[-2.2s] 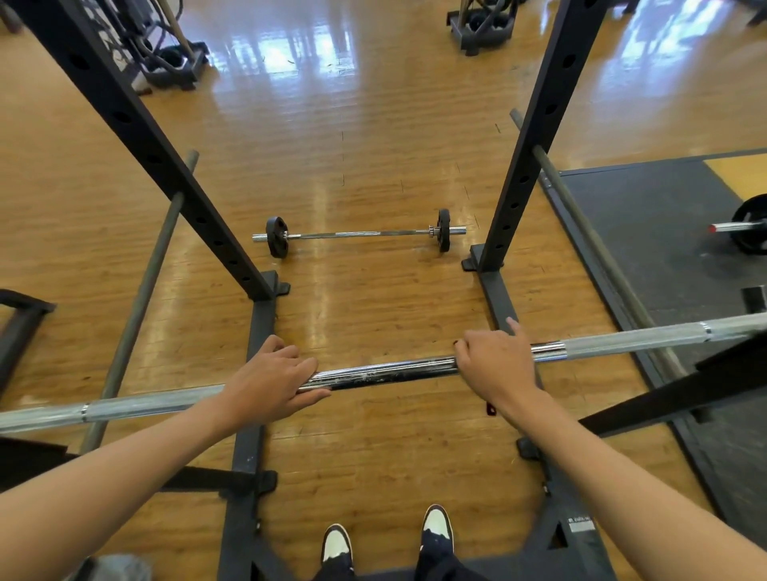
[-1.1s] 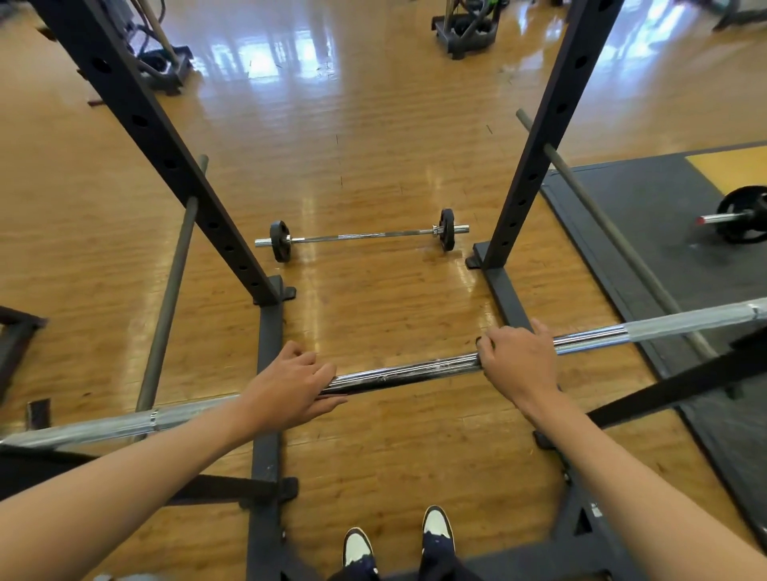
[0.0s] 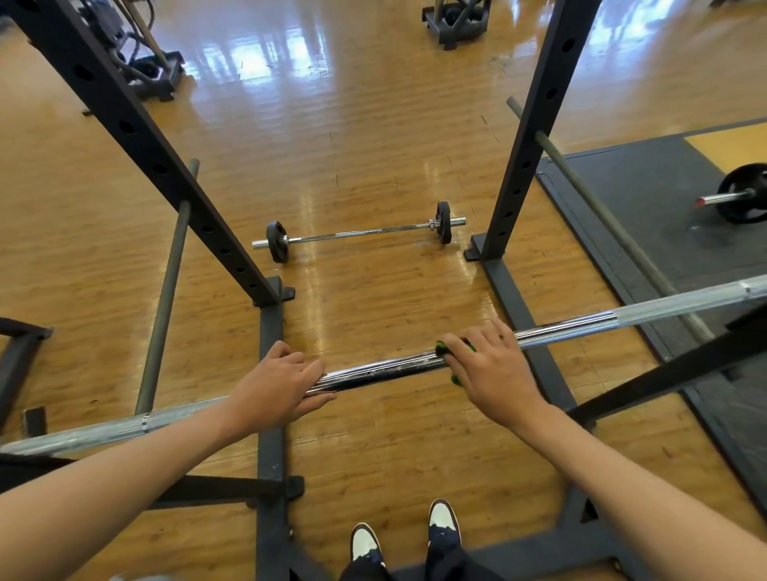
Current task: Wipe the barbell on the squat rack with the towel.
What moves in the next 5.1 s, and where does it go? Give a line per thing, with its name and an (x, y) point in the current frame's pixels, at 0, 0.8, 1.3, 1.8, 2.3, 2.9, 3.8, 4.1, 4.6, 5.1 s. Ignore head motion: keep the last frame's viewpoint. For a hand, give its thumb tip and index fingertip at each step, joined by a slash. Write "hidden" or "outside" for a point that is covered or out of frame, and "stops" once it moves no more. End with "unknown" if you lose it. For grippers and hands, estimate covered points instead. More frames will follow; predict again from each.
small green towel with black trim and loop: (452, 361) (482, 353) (524, 400) (476, 355) (426, 364) (439, 363) (446, 361) (398, 374) (414, 369) (429, 362)
right hand: (454, 352)/(452, 345) (481, 320)/(494, 348) (477, 323)/(491, 351) (478, 325)/(486, 351) (428, 341)/(435, 360) (442, 338)/(446, 354) (450, 336)/(453, 357) (400, 354)/(404, 358) (417, 360)/(419, 355) (432, 359)/(431, 349)

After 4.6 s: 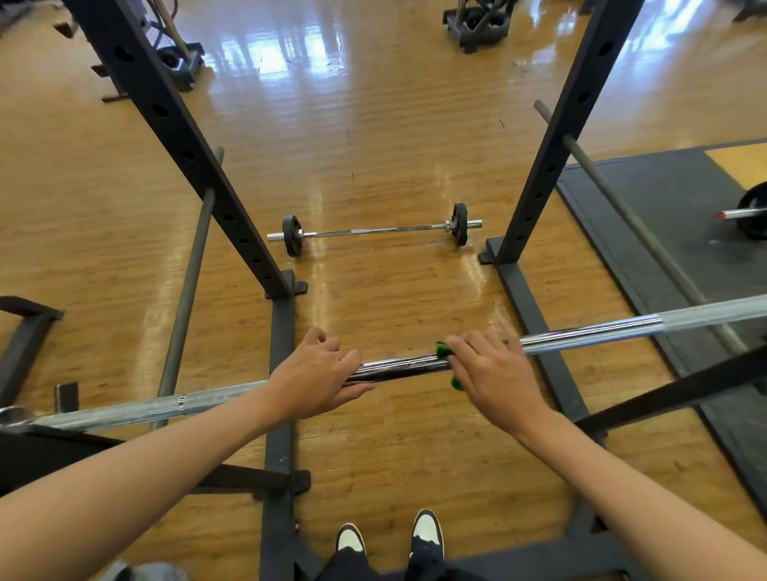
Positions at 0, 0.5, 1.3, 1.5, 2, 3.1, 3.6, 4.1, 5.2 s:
small green towel with black trim and loop: (452, 363) (468, 357) (460, 367) (428, 368) (448, 361) (393, 357) (359, 376) (368, 376) (348, 376)
left hand: (372, 382)/(349, 371) (373, 382)/(349, 371) (374, 381)/(353, 370) (373, 382)/(351, 370) (324, 390)/(305, 377) (320, 390)/(303, 377) (320, 391)/(306, 376) (321, 389)/(305, 375) (315, 392)/(297, 378)
right hand: (457, 354)/(456, 349) (472, 353)/(469, 344) (464, 331)/(470, 356) (434, 341)/(444, 364) (456, 330)/(463, 355) (399, 341)/(401, 361) (364, 352)/(371, 367) (378, 352)/(380, 372) (353, 353)/(362, 368)

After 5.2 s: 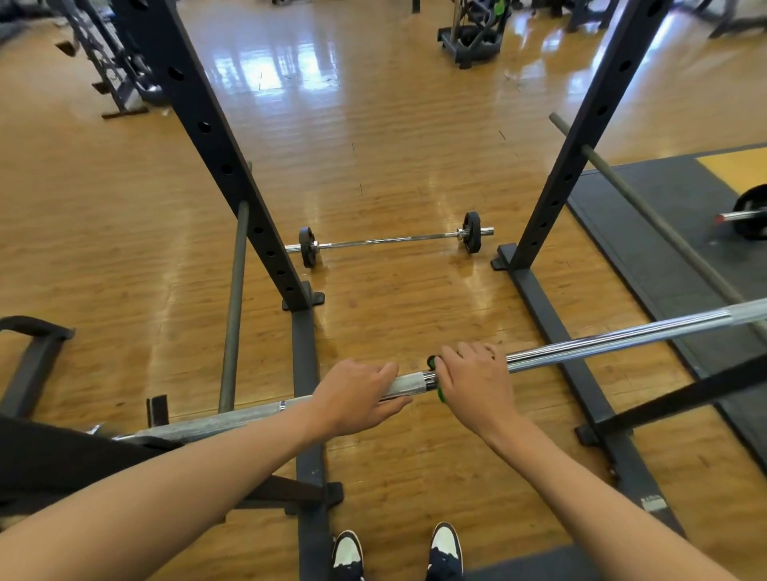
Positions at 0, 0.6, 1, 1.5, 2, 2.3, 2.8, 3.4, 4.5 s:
small green towel with black trim and loop: (437, 379) (448, 380) (432, 383) (423, 381) (403, 391) (382, 394) (362, 395) (403, 390) (361, 395)
left hand: (411, 395)/(387, 382) (367, 403)/(346, 394) (369, 403)/(347, 394) (368, 403)/(348, 392) (367, 404)/(348, 390) (367, 404)/(348, 390) (342, 406)/(316, 391) (281, 397)/(260, 414) (285, 394)/(256, 424)
right hand: (444, 356)/(448, 370) (452, 353)/(454, 376) (435, 360)/(439, 379) (426, 351)/(429, 376) (402, 381)/(403, 378) (385, 366)/(390, 386) (362, 374)/(367, 390) (405, 374)/(407, 387) (366, 370)/(368, 390)

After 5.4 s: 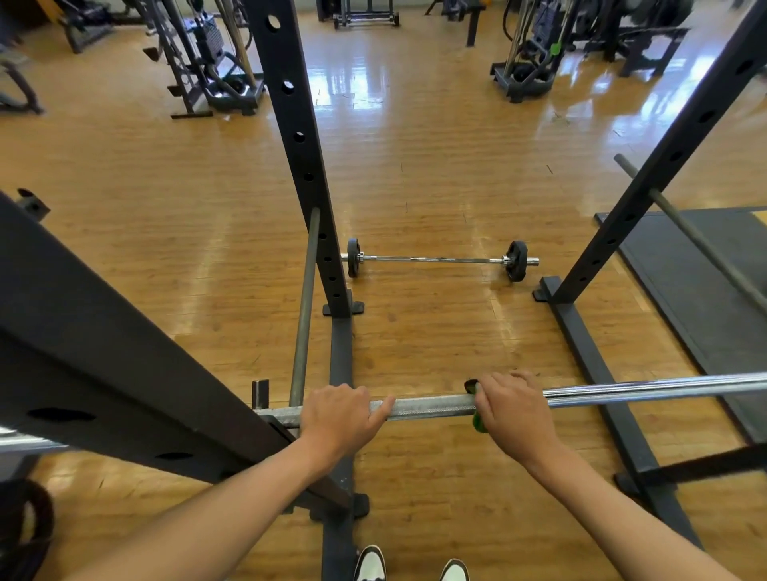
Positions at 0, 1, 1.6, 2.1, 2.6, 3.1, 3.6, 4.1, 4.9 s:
small green towel with black trim and loop: (477, 405) (417, 407) (406, 429) (461, 400) (375, 399) (459, 391) (377, 401) (350, 409) (396, 393)
left hand: (395, 394)/(357, 415) (373, 390)/(352, 419) (372, 389)/(355, 413) (365, 392)/(351, 420) (368, 391)/(356, 411) (364, 392)/(351, 420) (365, 392)/(353, 409) (347, 400)/(336, 377) (350, 410)/(334, 425)
right hand: (485, 382)/(484, 399) (423, 398)/(426, 409) (405, 390)/(408, 410) (471, 399)/(466, 392) (386, 403)/(382, 393) (472, 385)/(468, 399) (386, 404)/(387, 411) (333, 422)/(322, 393) (401, 397)/(398, 405)

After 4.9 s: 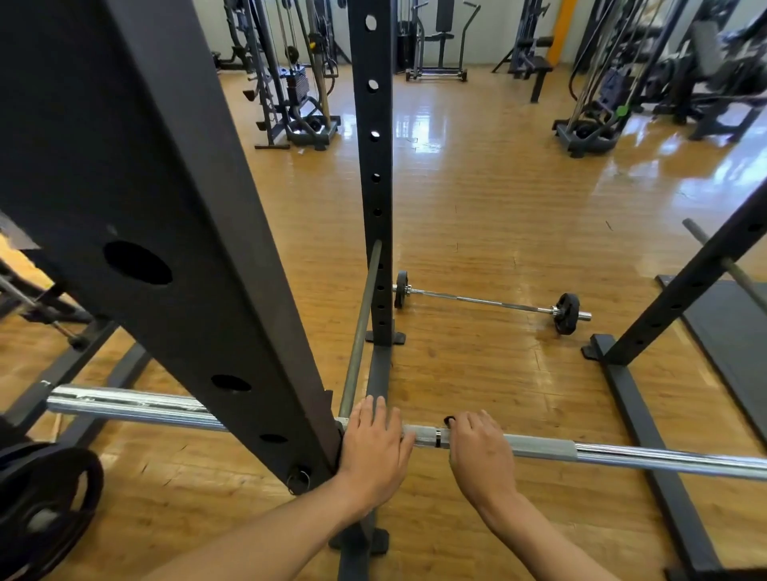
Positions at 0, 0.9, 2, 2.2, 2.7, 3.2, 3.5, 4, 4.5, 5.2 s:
small green towel with black trim and loop: (451, 423) (332, 482) (192, 388) (196, 384) (229, 365) (250, 393) (252, 402) (245, 396) (231, 397) (212, 399)
left hand: (407, 431)/(388, 444) (355, 542)/(329, 522) (163, 413)/(130, 364) (178, 418)/(151, 365) (170, 413)/(174, 351) (124, 412)/(146, 357) (121, 415)/(150, 366) (124, 419)/(124, 398) stops
right hand: (455, 428)/(452, 435) (337, 496)/(340, 496) (204, 382)/(204, 356) (207, 367)/(212, 372) (245, 349)/(252, 339) (255, 381)/(271, 371) (250, 401)/(277, 390) (243, 394)/(256, 406) (240, 390)/(239, 411) (208, 403)/(221, 400)

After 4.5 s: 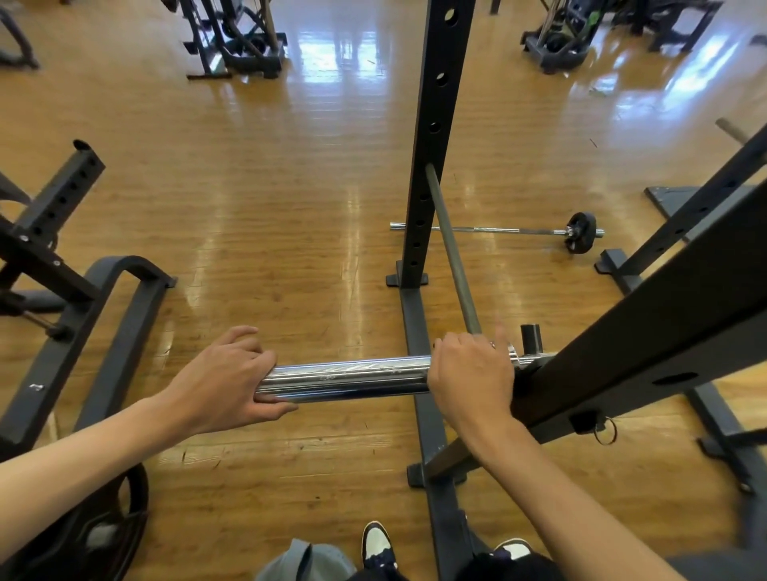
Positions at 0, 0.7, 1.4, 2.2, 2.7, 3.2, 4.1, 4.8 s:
small green towel with black trim and loop: (430, 351) (408, 357) (441, 349) (385, 363) (394, 360) (413, 362) (449, 365) (420, 369)
right hand: (445, 341)/(447, 366) (415, 362)/(415, 356) (452, 341)/(454, 363) (386, 380)/(384, 345) (399, 370)/(399, 352) (323, 357)/(331, 331) (446, 367)/(450, 349) (425, 350)/(424, 354)

